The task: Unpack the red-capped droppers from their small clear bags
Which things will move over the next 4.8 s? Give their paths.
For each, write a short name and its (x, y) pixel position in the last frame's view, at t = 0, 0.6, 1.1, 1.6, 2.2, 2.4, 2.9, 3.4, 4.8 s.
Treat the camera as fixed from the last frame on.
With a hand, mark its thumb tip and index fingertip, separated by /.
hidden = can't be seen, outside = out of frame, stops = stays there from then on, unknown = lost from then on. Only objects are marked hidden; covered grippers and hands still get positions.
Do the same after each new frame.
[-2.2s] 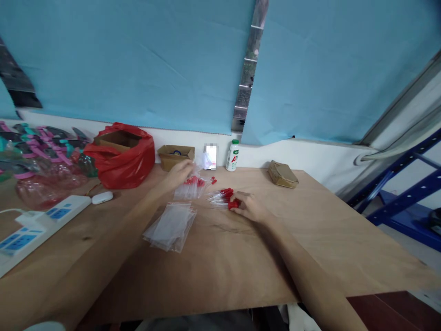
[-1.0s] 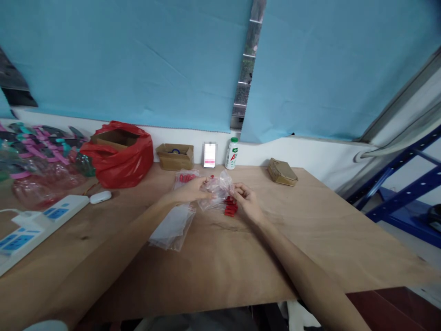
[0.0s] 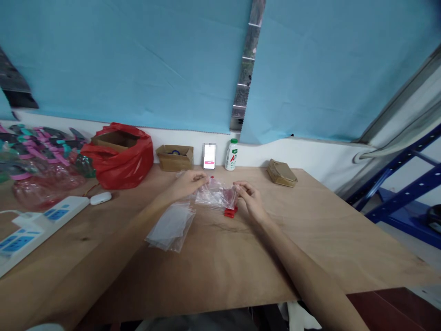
small clear zip bag: (216, 195) (218, 185) (225, 177) (219, 181) (207, 201) (209, 205) (210, 214) stops
left hand: (211, 179)/(208, 184) (208, 170)/(206, 177) (214, 182)/(210, 188) (195, 167)/(193, 160) (215, 178)/(214, 181) (218, 182)/(217, 185) (227, 193)/(225, 195) stops
right hand: (236, 187)/(235, 186) (234, 189)/(234, 190) (238, 187)/(239, 187) (236, 187)/(236, 189) (227, 195)/(227, 202) (227, 195)/(225, 200) stops

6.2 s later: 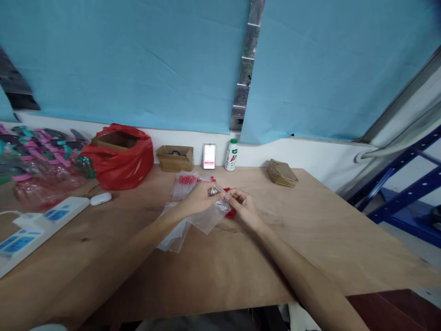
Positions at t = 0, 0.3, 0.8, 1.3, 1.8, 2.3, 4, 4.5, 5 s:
small clear zip bag: (209, 214) (209, 212) (208, 212) (208, 207) (209, 214) (209, 208) (181, 211) (175, 220) (175, 220)
left hand: (225, 195)/(225, 196) (224, 191)/(223, 193) (224, 194)/(225, 195) (222, 190)/(220, 192) (226, 195)/(226, 197) (218, 182)/(219, 187) (165, 200)/(165, 199) (166, 207)/(167, 202) unknown
right hand: (226, 196)/(226, 200) (227, 194)/(226, 199) (226, 196)/(226, 200) (227, 195)/(230, 201) (226, 197)/(230, 209) (228, 195)/(234, 210) (235, 188)/(230, 203) stops

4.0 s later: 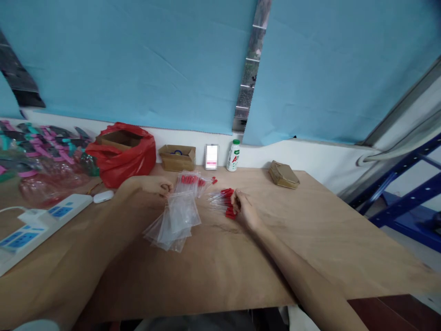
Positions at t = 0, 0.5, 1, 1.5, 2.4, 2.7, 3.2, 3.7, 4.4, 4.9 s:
small clear zip bag: (183, 211) (178, 219) stops
small clear zip bag: (189, 184) (189, 184) (189, 184) (188, 186) (192, 181) (193, 182) (192, 184) (192, 182) (195, 177) (199, 179)
bunch of red-capped droppers: (188, 182) (188, 182) (188, 182) (189, 183) (195, 180) (194, 181) (193, 183) (193, 181) (196, 176) (200, 178)
right hand: (237, 189)/(232, 204) (236, 190)/(230, 204) (236, 190)/(231, 204) (230, 192)/(226, 206) (202, 174)/(202, 176) (196, 171)/(200, 172) (196, 176)/(201, 175) (197, 170)/(201, 173) (208, 171)/(212, 167) (213, 173)/(213, 166)

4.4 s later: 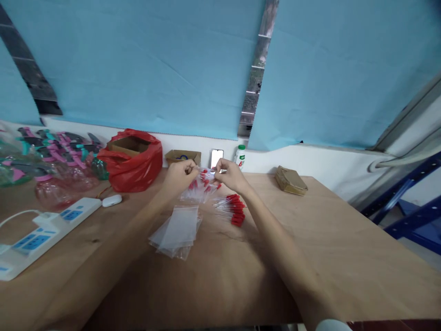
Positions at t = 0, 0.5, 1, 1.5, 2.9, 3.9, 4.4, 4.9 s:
small clear zip bag: (202, 183) (206, 186) (208, 181) (207, 183) (203, 183) (204, 179) (206, 174) (206, 178)
bunch of red-capped droppers: (203, 182) (207, 184) (209, 178) (208, 179) (205, 177) (209, 174) (216, 169) (232, 198)
left hand: (195, 170)/(192, 176) (205, 173)/(203, 174) (208, 182)/(205, 174) (210, 183)/(204, 182) (202, 171)/(205, 173) (205, 171)/(207, 168) (204, 171)/(205, 172) (201, 174)/(202, 177)
right hand: (214, 176)/(218, 173) (219, 178)/(220, 172) (222, 168)/(221, 166) (220, 174)/(214, 167) (211, 173)/(212, 164) (214, 169)/(213, 165) (226, 162)/(226, 159) (238, 195)/(240, 194)

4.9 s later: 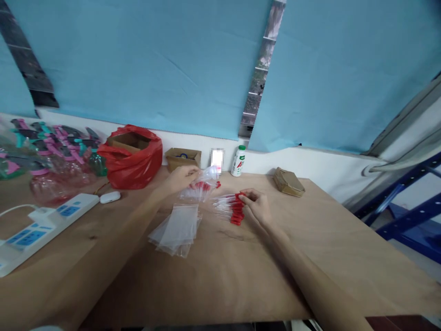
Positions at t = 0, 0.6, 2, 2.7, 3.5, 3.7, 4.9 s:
small clear zip bag: (208, 177) (211, 181) (222, 199) (225, 190) (221, 199) (220, 199) (220, 212)
left hand: (202, 173)/(202, 176) (209, 179)/(207, 179) (225, 199)/(223, 187) unknown
right hand: (238, 195)/(239, 194) (241, 205)/(240, 203) (238, 199)/(240, 195) (247, 194)/(250, 189) (243, 196)/(239, 200) (241, 197)/(239, 202) (233, 204)/(232, 205)

